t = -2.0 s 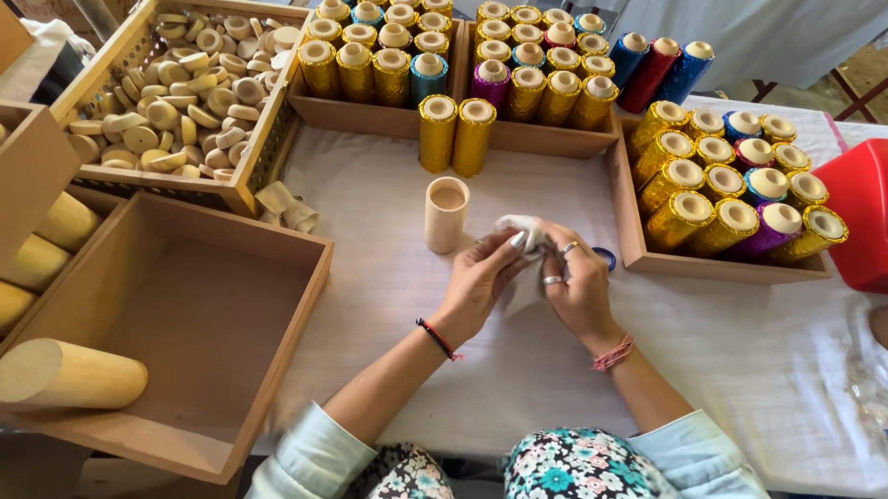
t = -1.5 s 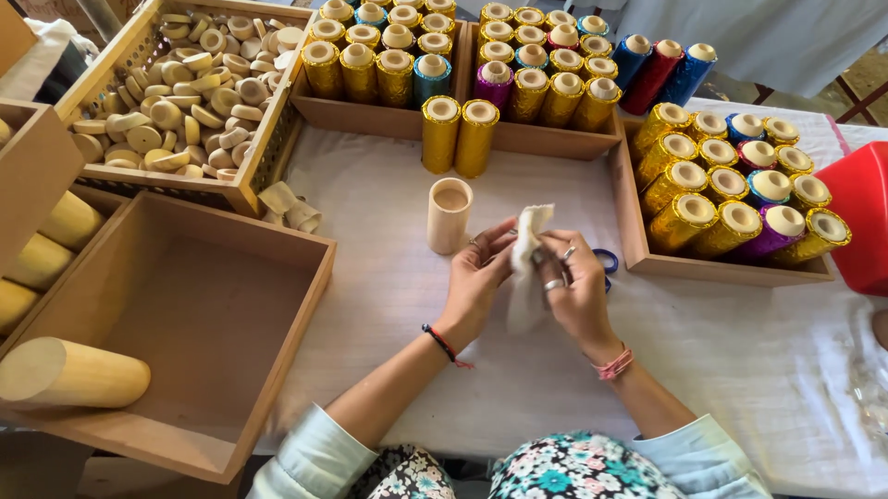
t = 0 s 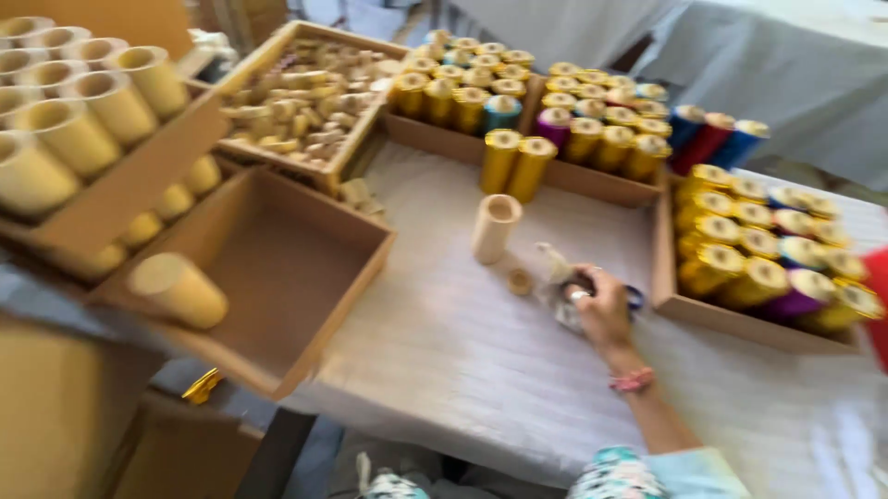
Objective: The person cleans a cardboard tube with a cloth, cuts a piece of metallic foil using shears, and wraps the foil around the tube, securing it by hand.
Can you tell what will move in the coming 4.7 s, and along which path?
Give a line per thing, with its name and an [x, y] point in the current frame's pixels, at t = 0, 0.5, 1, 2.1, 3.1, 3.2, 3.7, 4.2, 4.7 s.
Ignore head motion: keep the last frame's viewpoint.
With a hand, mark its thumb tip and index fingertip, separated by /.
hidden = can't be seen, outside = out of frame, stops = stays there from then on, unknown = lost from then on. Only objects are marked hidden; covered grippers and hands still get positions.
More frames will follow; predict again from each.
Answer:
off-white cloth: [563, 288] [543, 267] [411, 233] [297, 249] stops
gold and silver foil sheet: hidden hidden [17, 304] outside outside outside [162, 298] [377, 251] [528, 250]
right hand: [571, 282]/[564, 266] [561, 283]/[571, 259] [451, 303]/[434, 268] [460, 327]/[432, 307] [431, 332]/[419, 310] [393, 354]/[381, 311] [224, 317]/[224, 279] [434, 288]/[424, 266] [557, 326]/[564, 299]

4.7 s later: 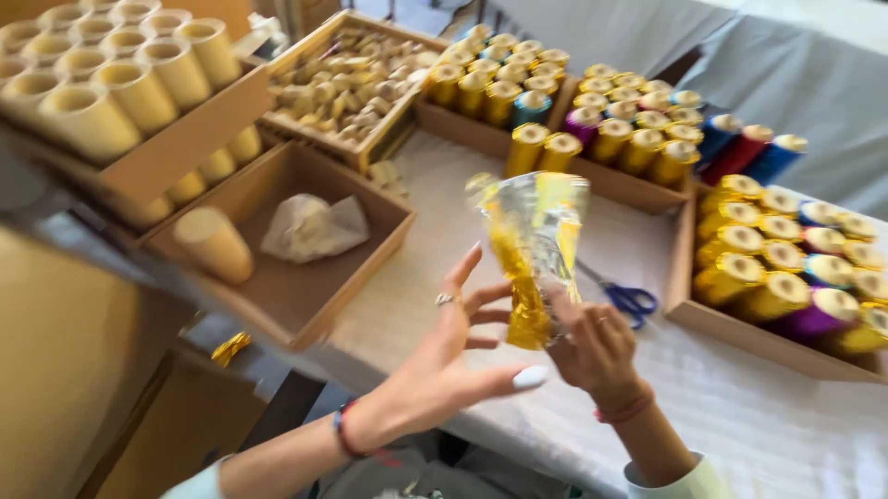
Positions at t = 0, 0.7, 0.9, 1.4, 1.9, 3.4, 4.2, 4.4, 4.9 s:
gold and silver foil sheet: [536, 249] [570, 252] [591, 269] [606, 254] [581, 312] [574, 391] [540, 351] [547, 368] [513, 368]
left hand: [526, 366]/[484, 249] [529, 228]/[535, 234] [537, 225]/[534, 234] [533, 221]/[525, 244] [481, 186]/[526, 248] [510, 219]/[544, 263] [537, 260]/[557, 247] [544, 268]/[561, 257] [551, 278]/[566, 265]
right hand: [550, 319]/[558, 293] [648, 246]/[640, 236] [666, 251]/[657, 251] [694, 249]/[695, 268] [647, 277]/[644, 283] [617, 296]/[623, 258] [581, 292]/[592, 264] [577, 291]/[584, 268] [578, 291]/[580, 273]

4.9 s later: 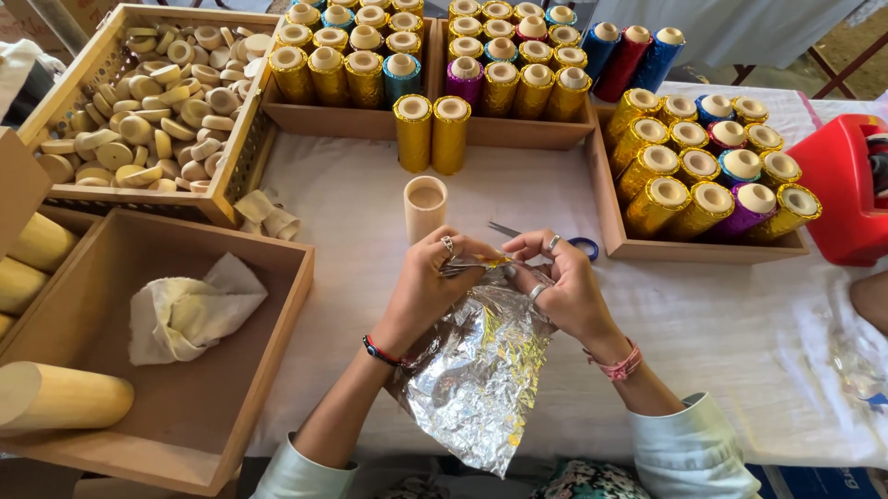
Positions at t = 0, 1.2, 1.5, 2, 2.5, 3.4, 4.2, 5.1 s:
gold and silver foil sheet: [475, 363] [481, 362] [500, 363] [535, 293] [553, 273] [614, 302] [503, 351] [499, 341]
left hand: [482, 271]/[493, 253] [482, 266]/[482, 263] [482, 264]/[484, 263] [492, 315]/[492, 301] [490, 307]/[489, 295] [465, 259]/[490, 269] [466, 283]/[479, 256] [477, 267]/[481, 265]
right hand: [512, 269]/[509, 250] [514, 265]/[511, 254] [518, 259]/[515, 258] [583, 210]/[585, 212] [624, 193]/[623, 196] [572, 231]/[569, 225] [511, 268]/[513, 264] [576, 260]/[576, 248]

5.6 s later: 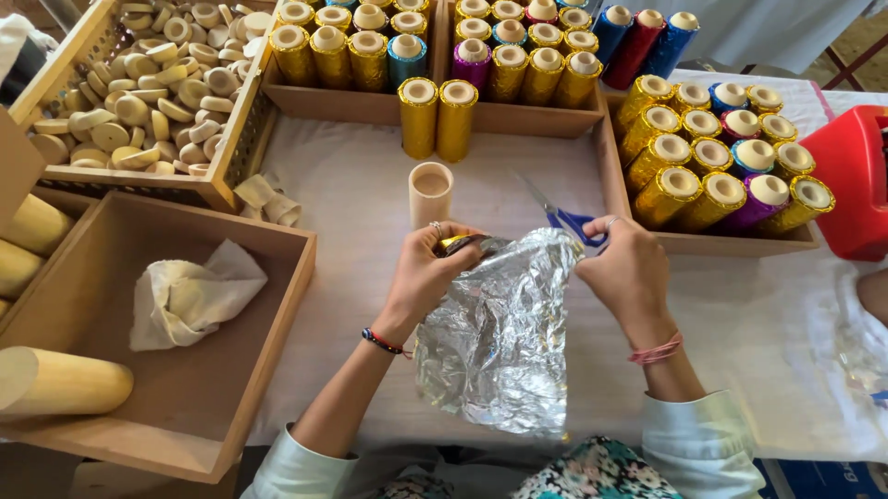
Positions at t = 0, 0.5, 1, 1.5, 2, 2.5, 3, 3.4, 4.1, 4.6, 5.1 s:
gold and silver foil sheet: [497, 333] [483, 351] [475, 350] [483, 328] [478, 345] [490, 332] [493, 342] [505, 344] [535, 346] [503, 305] [497, 297]
plain cardboard tube: [430, 197] [430, 197] [430, 197] [430, 197] [430, 197] [430, 197] [430, 197] [430, 197] [493, 175] [489, 223] [488, 222]
blue-handled scissors: [562, 219] [546, 247] [558, 280] [552, 272] [555, 283] [559, 222] [573, 218] [584, 222] stops
left hand: [478, 248]/[483, 242] [490, 258]/[495, 251] [482, 254]/[487, 252] [472, 247]/[481, 241] [477, 260]/[484, 252] [487, 255]/[487, 243] [487, 259]/[488, 242] [478, 276]/[478, 247] [526, 327]/[506, 261] [494, 260]/[464, 208] [433, 247]/[428, 200]
right hand: [578, 256]/[591, 238] [573, 283]/[573, 256] [564, 313]/[559, 270] [564, 312]/[568, 271] [560, 310]/[554, 267] [575, 259]/[582, 249] [576, 234]/[585, 234] [483, 217]/[499, 153] [514, 180]/[530, 145] [511, 229]/[524, 206] [502, 245]/[506, 208]

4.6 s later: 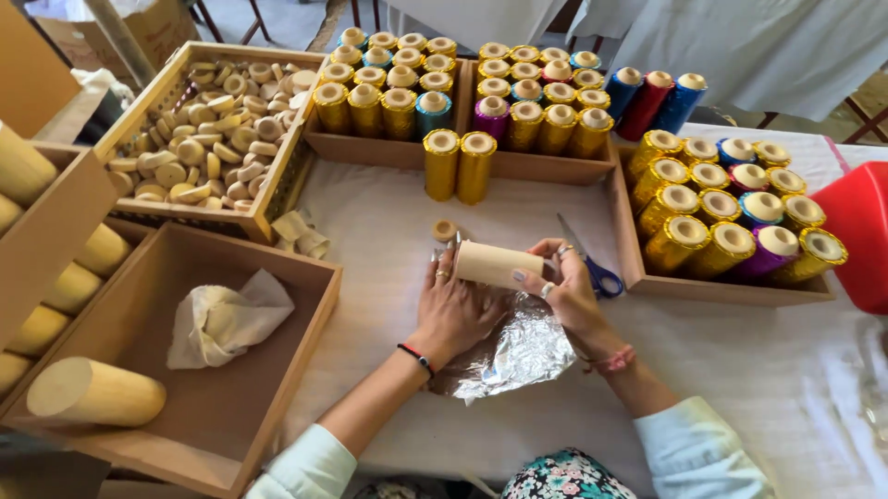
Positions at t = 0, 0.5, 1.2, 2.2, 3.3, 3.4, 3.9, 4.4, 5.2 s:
gold and silver foil sheet: [513, 347] [508, 338] [510, 337] [507, 339] [507, 265] [512, 245] [510, 249] [492, 260] [491, 269]
plain cardboard tube: [499, 266] [499, 265] [497, 272] [497, 290] [490, 287] [501, 283] [512, 296] [508, 310] [508, 307]
left hand: [505, 302]/[477, 251] [447, 287]/[444, 243] [482, 283]/[459, 256] [478, 276]/[459, 250] [488, 297]/[486, 271] [489, 300]/[490, 272] [474, 272]/[480, 270] [484, 349]/[472, 284] [442, 312]/[442, 292]
right hand: [521, 272]/[534, 251] [512, 288]/[516, 252] [515, 276]/[510, 238] [520, 311]/[505, 271] [491, 302]/[504, 268] [493, 306]/[508, 265] [526, 320]/[504, 276] [529, 332]/[497, 291] [531, 330]/[507, 288]

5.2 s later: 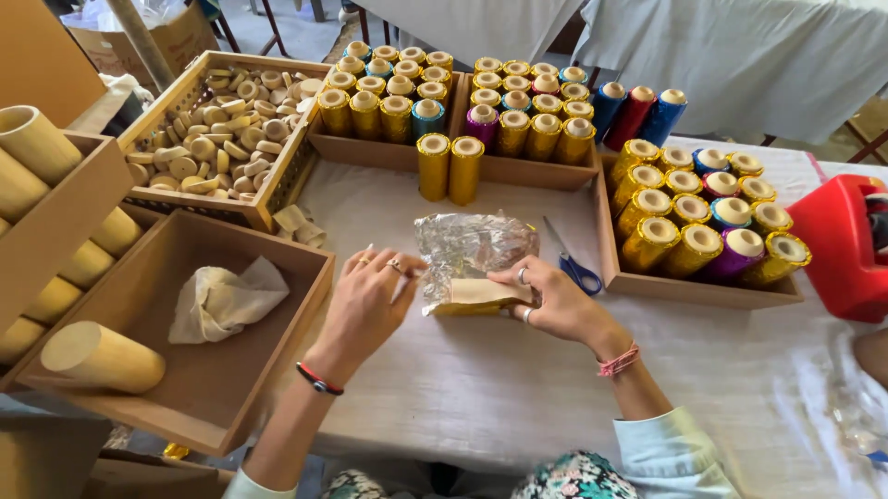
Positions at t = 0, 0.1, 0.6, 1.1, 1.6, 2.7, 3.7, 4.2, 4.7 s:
gold and silver foil sheet: [476, 256] [477, 254] [482, 258] [482, 257] [479, 267] [492, 273] stops
left hand: [426, 291]/[426, 273] [462, 315]/[454, 269] [476, 309]/[485, 280] [468, 301]/[481, 274] [465, 297]/[479, 277] [480, 311]/[486, 280] [480, 307]/[488, 275] [483, 310]/[486, 274] [488, 311]/[490, 272]
right hand: [511, 315]/[490, 275] [513, 314]/[491, 274] [531, 309]/[521, 280] [559, 260]/[559, 250] [506, 291]/[506, 279] [532, 265]/[554, 251] [521, 273]/[527, 254] [526, 268]/[521, 270] [520, 307]/[517, 281]

